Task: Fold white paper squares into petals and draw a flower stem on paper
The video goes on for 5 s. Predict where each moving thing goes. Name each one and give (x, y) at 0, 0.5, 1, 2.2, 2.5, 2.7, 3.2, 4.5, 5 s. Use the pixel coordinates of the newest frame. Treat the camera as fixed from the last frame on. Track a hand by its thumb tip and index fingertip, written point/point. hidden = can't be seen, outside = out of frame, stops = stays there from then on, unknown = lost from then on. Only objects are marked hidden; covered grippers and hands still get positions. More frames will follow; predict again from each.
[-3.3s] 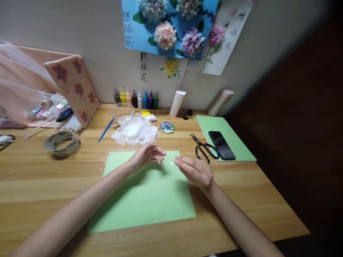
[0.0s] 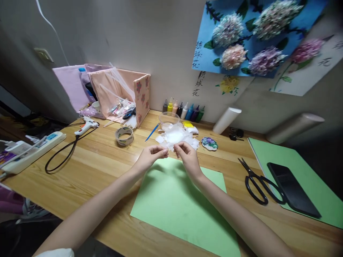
black scissors: (258, 182) (252, 178) (245, 172) (199, 167) (198, 166) (210, 159) (201, 169) (244, 176) (244, 176)
strip of clear tape: (171, 148) (205, 153) (193, 142) (194, 143) (196, 144) (195, 143) (189, 144) (141, 200) (132, 219)
left hand: (169, 151)/(167, 153) (207, 154)/(200, 155) (197, 141)/(191, 142) (197, 143)/(192, 144) (201, 144)/(194, 146) (199, 142)/(192, 144) (193, 143)/(194, 150) (141, 207)/(147, 214) (104, 193)/(117, 189)
right hand: (175, 145)/(175, 150) (251, 177)/(254, 176) (247, 169)/(234, 173) (194, 167)/(196, 172) (188, 165)/(197, 168) (200, 159)/(206, 162) (194, 175)/(203, 170) (147, 205)/(143, 208) (132, 221)/(135, 219)

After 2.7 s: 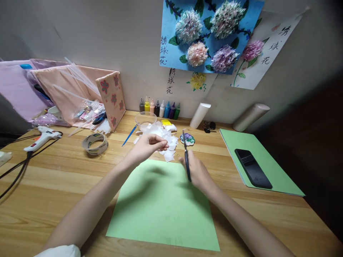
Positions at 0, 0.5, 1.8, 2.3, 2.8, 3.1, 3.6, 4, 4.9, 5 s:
black scissors: (186, 157) (179, 168) (218, 165) stops
strip of clear tape: (168, 144) (162, 146) (106, 228) (104, 249) (109, 235) (104, 248) (106, 240) (105, 236) stops
left hand: (171, 143)/(167, 145) (165, 145)/(168, 151) (108, 232)/(121, 235) (55, 228)/(83, 214) (64, 230)/(86, 220) (65, 227)/(85, 220) (69, 225)/(86, 220) (78, 232)/(94, 223) (182, 235)/(189, 245) (191, 241)/(194, 247)
right hand: (177, 158)/(183, 160) (173, 176)/(181, 169) (114, 229)/(110, 234) (105, 248)/(111, 243) (110, 234)/(115, 232) (106, 240)/(110, 241) (109, 235)/(113, 236) (101, 239)/(123, 223) (220, 232)/(224, 231) (231, 236)/(233, 234)

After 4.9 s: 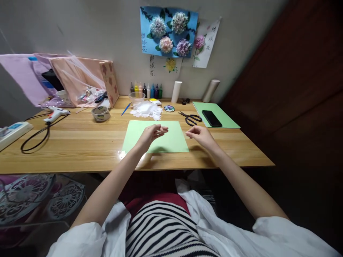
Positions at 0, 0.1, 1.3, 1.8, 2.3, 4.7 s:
stack of paper with green top sheet: (215, 115) (215, 115) (215, 115) (215, 115) (215, 115) (214, 106)
left hand: (162, 125)/(167, 133) (167, 129)/(170, 137) (179, 157)/(181, 146) (192, 165)/(194, 150) (158, 145)/(162, 135) (209, 116)/(206, 116)
right hand: (184, 133)/(187, 135) (190, 135)/(192, 137) (193, 155)/(188, 153) (209, 147)/(202, 150) (184, 126)/(184, 123) (208, 121)/(214, 115)

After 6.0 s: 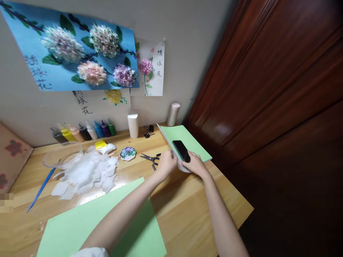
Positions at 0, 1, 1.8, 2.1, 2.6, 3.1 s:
white paper sheet: (182, 166) (115, 239) (117, 227) (108, 231) stops
stack of paper with green top sheet: (185, 143) (180, 151) stops
left hand: (174, 159)/(175, 160) (76, 208)/(74, 213) (78, 201)/(81, 199) (67, 202)/(74, 197) (69, 206)/(76, 205) (71, 205)/(78, 205)
right hand: (181, 161)/(185, 152) (140, 195)/(141, 180) (105, 184)/(103, 181) (91, 198)/(85, 198) (77, 192)/(84, 199) (88, 196)/(93, 206)

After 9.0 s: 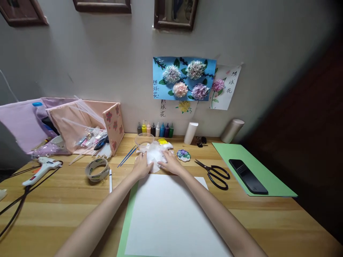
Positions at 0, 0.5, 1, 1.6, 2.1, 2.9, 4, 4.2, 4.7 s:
white paper sheet: (170, 214) (170, 214) (173, 214) (169, 202) stops
pile of white paper squares: (155, 155) (151, 148) (151, 152) stops
flower-shaped paint palette: (183, 155) (183, 155) (183, 155) (182, 155) (173, 158) (160, 168) stops
black paint bottle: (153, 130) (153, 130) (153, 130) (153, 130) (153, 130) (153, 130) (155, 132) (155, 132) (156, 156)
left hand: (152, 162)/(146, 153) (148, 152)/(145, 147) (141, 189)/(142, 178) (144, 185)/(146, 175) (143, 185)/(147, 176) (142, 189)/(147, 177) stops
right hand: (159, 163)/(161, 152) (152, 157)/(152, 148) (176, 178)/(175, 178) (182, 161)/(182, 161) (177, 165)/(176, 167) (152, 124)/(154, 123) (149, 130)/(153, 130) (150, 128)/(152, 128) (158, 152)/(160, 152)

